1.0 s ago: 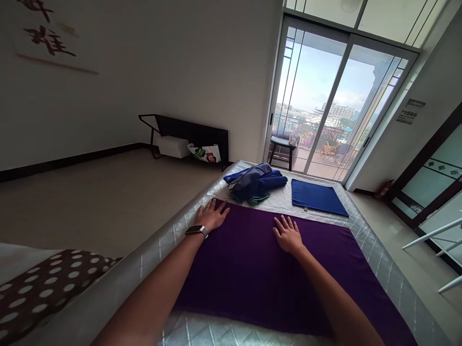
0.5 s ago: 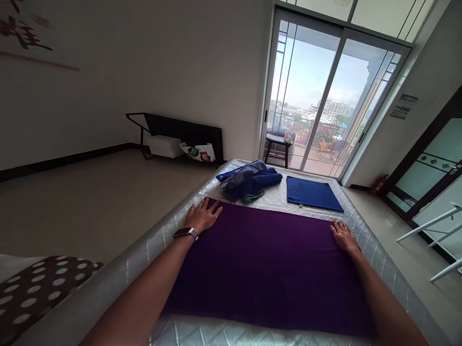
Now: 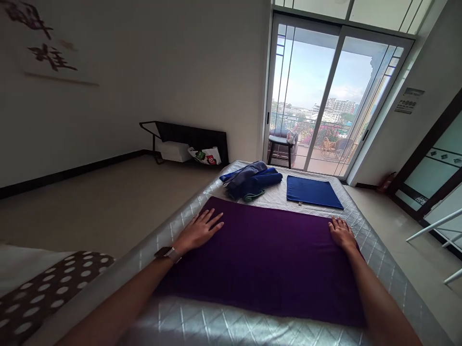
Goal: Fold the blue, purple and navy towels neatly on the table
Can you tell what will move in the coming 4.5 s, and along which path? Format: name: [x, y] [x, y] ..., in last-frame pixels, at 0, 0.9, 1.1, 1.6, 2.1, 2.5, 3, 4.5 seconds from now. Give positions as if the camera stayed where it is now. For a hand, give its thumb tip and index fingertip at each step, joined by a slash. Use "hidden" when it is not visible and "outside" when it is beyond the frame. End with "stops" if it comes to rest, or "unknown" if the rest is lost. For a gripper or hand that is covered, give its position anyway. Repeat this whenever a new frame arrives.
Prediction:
purple towel: [269, 257] [269, 257] [269, 257] [269, 257] [269, 257] [264, 256] [264, 257] [228, 255]
left hand: [221, 223]/[221, 212] [219, 228]/[218, 214] [218, 228]/[217, 214] [212, 261]/[218, 240] [209, 265]/[213, 245] [382, 332]/[375, 318] [397, 332]/[386, 329] [157, 283]/[157, 286]
right hand: [329, 223]/[332, 215] [334, 254]/[336, 240] [349, 255]/[351, 243] [300, 274]/[304, 252] [352, 276]/[350, 259] [347, 223]/[344, 222] unknown

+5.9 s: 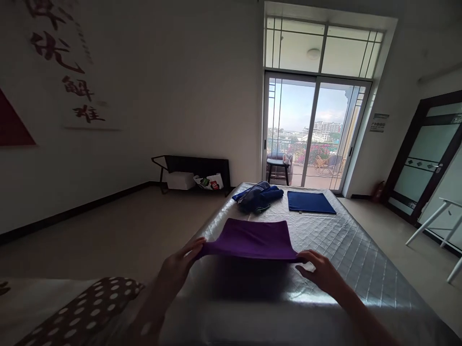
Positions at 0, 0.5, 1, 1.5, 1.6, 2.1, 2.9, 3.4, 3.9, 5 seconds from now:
purple towel: [253, 240] [276, 256] [294, 248] [299, 276] [295, 273] [290, 203] [286, 246] [283, 250] stops
left hand: [203, 245]/[204, 243] [226, 207]/[225, 205] [223, 201]/[223, 196] unknown
right hand: [297, 265]/[292, 258] [342, 215]/[332, 210] [390, 211]/[375, 203] [381, 212]/[372, 206] [358, 206]/[355, 205] [334, 205]/[330, 204] [331, 281]/[325, 281] [312, 222]/[309, 225] [309, 218]/[309, 220] [312, 218]/[312, 219]

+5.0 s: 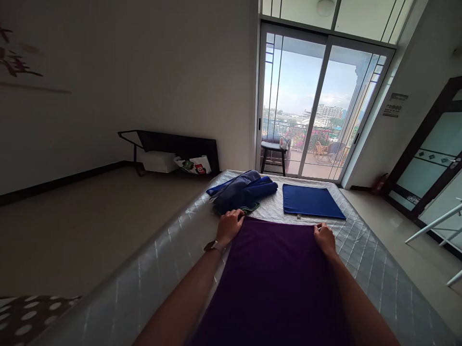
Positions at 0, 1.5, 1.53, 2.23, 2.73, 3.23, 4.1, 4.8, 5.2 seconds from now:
left hand: [243, 216]/[244, 216] [263, 229]/[263, 218] [263, 228]/[263, 218] [289, 238]/[285, 226] [260, 229]/[252, 218] [263, 226]/[256, 217] [276, 225]/[265, 215] unknown
right hand: [316, 226]/[315, 226] [301, 229]/[306, 220] stops

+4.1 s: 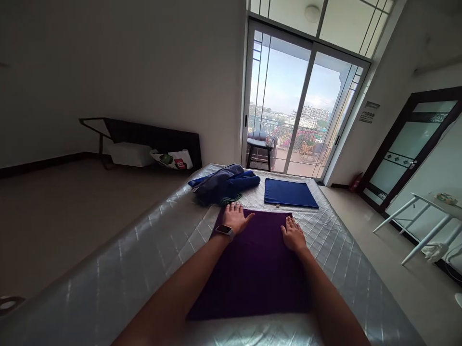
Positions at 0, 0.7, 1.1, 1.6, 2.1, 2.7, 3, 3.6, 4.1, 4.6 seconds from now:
right hand: [283, 225]/[287, 217] [283, 226]/[286, 217] [283, 220]/[285, 213] [281, 220]/[284, 212] [278, 221]/[283, 212] [284, 221]/[286, 212] [285, 241]/[288, 229] [282, 246]/[287, 233] [283, 246]/[287, 234] [286, 270]/[287, 253]

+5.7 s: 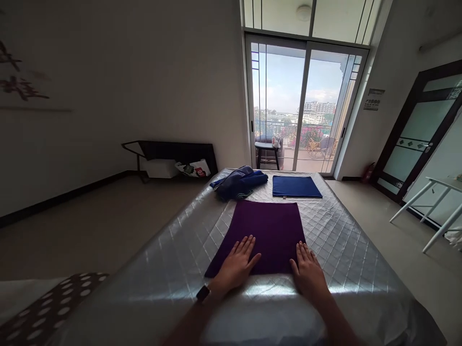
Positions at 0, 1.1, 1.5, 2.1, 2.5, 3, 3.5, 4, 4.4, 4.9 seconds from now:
left hand: [259, 255]/[255, 240] [228, 268]/[223, 250] [225, 267]/[220, 254] [219, 261]/[216, 261] [219, 265]/[220, 256] [215, 267]/[220, 260] [228, 266]/[224, 252] [218, 264]/[220, 255] [255, 253]/[258, 245] [281, 245]/[280, 232]

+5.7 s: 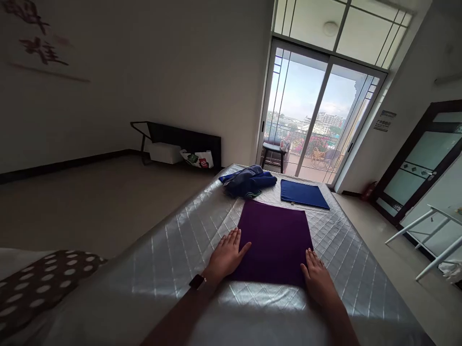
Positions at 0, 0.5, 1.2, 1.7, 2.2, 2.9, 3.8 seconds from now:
left hand: [249, 244]/[241, 230] [248, 244]/[239, 231] [294, 234]/[293, 225] [254, 222]/[246, 213] [254, 223]/[246, 214] [267, 233]/[267, 221] [257, 208]/[252, 202]
right hand: [301, 263]/[303, 250] [297, 230]/[300, 223] [296, 232]/[299, 224] [297, 233]/[301, 225] [295, 214]/[298, 208] stops

